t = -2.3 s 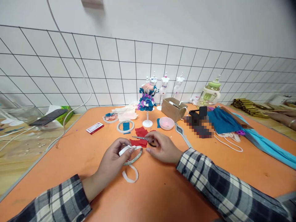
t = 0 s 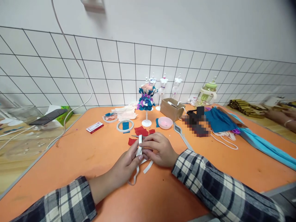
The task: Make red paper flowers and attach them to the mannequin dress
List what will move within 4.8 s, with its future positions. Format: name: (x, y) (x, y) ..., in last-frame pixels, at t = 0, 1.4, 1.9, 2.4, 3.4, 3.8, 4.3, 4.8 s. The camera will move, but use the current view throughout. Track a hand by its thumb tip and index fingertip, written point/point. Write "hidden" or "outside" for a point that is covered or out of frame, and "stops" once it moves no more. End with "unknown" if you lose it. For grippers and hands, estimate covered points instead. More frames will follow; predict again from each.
silver wire coil: (140, 148) (138, 141) (139, 142) (142, 145) (137, 142) (139, 143) (140, 155) (136, 159)
white wrapping strip: (140, 168) (142, 150) (113, 186) (114, 186) (114, 185) (115, 187) (113, 194) (114, 193)
left hand: (143, 154)/(145, 138) (135, 156)/(145, 150) (136, 153)/(145, 150) (136, 153)/(144, 152) (135, 151)/(141, 150) (137, 153)/(141, 151) (142, 155)/(139, 166) (139, 160)/(133, 175)
right hand: (144, 150)/(139, 145) (148, 145)/(146, 147) (146, 144)/(149, 150) (145, 149)/(143, 148) (150, 139)/(150, 145) (145, 148)/(144, 147) (142, 155)/(144, 158) (143, 153)/(143, 157)

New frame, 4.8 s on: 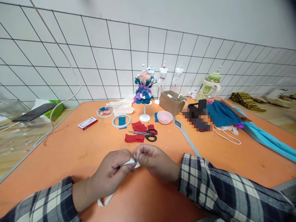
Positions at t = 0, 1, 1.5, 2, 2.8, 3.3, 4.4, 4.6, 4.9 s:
silver wire coil: (131, 161) hidden hidden hidden hidden (102, 133) stops
white wrapping strip: (106, 200) (104, 158) (109, 185) stops
red crepe paper strip: (134, 138) (134, 138) (134, 138) (134, 138) (134, 138) (134, 138) (133, 142) (133, 141) (132, 154)
left hand: (134, 162)/(128, 177) (112, 133)/(112, 130) (113, 135)/(114, 133) (113, 135)/(115, 134) (116, 140)/(118, 135) (124, 153)/(126, 148) (124, 145)/(128, 144) (125, 148)/(128, 150) (132, 167)/(137, 165)
right hand: (139, 154)/(140, 157) (154, 135)/(155, 135) (158, 140)/(155, 140) (160, 138)/(158, 135) (160, 138)/(159, 137) (159, 137)/(158, 138) (142, 147)/(141, 140) (142, 143)/(141, 136) (144, 140)/(141, 135)

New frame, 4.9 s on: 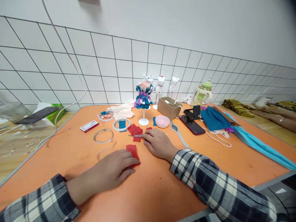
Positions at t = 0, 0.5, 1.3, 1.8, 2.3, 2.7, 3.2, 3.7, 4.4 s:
red crepe paper strip: (133, 154) (132, 151) (133, 147) (132, 147) (134, 147) (136, 147) (134, 148) stops
left hand: (132, 167)/(137, 166) (130, 158)/(135, 151) (133, 160)/(134, 162) (132, 159)/(134, 160) (133, 159)/(134, 161) (131, 157)/(133, 160) stops
right hand: (143, 142)/(140, 138) (138, 165)/(138, 167) (137, 158)/(138, 159) stops

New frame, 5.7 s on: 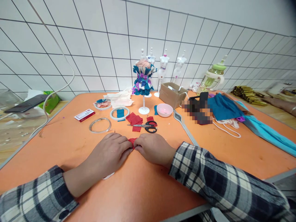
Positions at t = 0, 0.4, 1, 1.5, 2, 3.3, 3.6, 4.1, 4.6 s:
left hand: (132, 148)/(132, 150) (131, 148)/(132, 151) (132, 148)/(131, 149) (132, 148)/(131, 150) (132, 148)/(131, 149) (132, 148)/(131, 150) (131, 148)/(130, 151) (131, 146)/(132, 147) (125, 138)/(125, 142)
right hand: (135, 147)/(136, 148) (136, 147)/(136, 147) (136, 147)/(137, 148) (136, 147)/(137, 148) (136, 147)/(137, 148) (136, 146)/(136, 148) (136, 146)/(137, 147) (135, 146)/(136, 145) (158, 120)/(155, 119)

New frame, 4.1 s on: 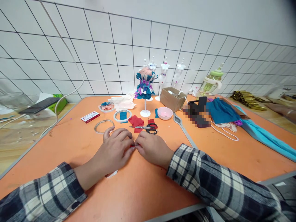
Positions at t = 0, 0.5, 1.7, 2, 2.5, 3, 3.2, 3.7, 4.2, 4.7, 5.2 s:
red crepe paper strip: (134, 143) (132, 138) (145, 160) (145, 156) (144, 158) (143, 158) (143, 159) (144, 160) (144, 160) (141, 150) (142, 152)
short thin wire tie: hidden (160, 119) (139, 144) (138, 145) (138, 147) (138, 147) (138, 149) (138, 149) (139, 149) (140, 137) (138, 143)
left hand: (133, 146)/(134, 147) (127, 138)/(128, 142) (141, 157)/(141, 161) (141, 154)/(142, 158) (140, 156)/(142, 162) (139, 157)/(140, 161) (139, 158)/(140, 162) (139, 159)/(139, 163) (139, 158)/(140, 163) (137, 149)/(138, 153) (138, 150)/(140, 154)
right hand: (137, 146)/(137, 146) (158, 123)/(156, 121) (140, 146)/(141, 143) (138, 146)/(139, 144) (139, 146)/(139, 146) (143, 146)/(143, 145) (143, 147)/(140, 140) (143, 148)/(141, 146) (141, 147)/(141, 147) (144, 138)/(144, 139) (142, 142)/(141, 141)

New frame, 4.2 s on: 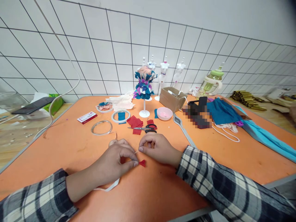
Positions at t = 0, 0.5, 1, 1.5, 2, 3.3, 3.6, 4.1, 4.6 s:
red crepe paper strip: (142, 163) (140, 153) (141, 155) (140, 157) (140, 154) (138, 140) (135, 141) (136, 160) (138, 169)
short thin wire tie: (137, 152) (138, 139) (136, 145) (136, 146) (138, 144) (135, 143) (132, 142) hidden hidden
left hand: (137, 161)/(138, 166) (136, 152)/(136, 156) (136, 153)/(138, 158) (136, 156)/(138, 160) (136, 152)/(137, 154) (135, 143)/(135, 147) (133, 142)/(133, 144) (130, 157)/(134, 161) (134, 167)/(138, 173)
right hand: (139, 149)/(140, 150) (143, 140)/(142, 141) (140, 144)/(139, 144) (142, 146)/(136, 137) (141, 145)/(140, 145) (134, 141)/(138, 145) (132, 145)/(136, 146) (134, 157)/(138, 150) (136, 163)/(135, 160)

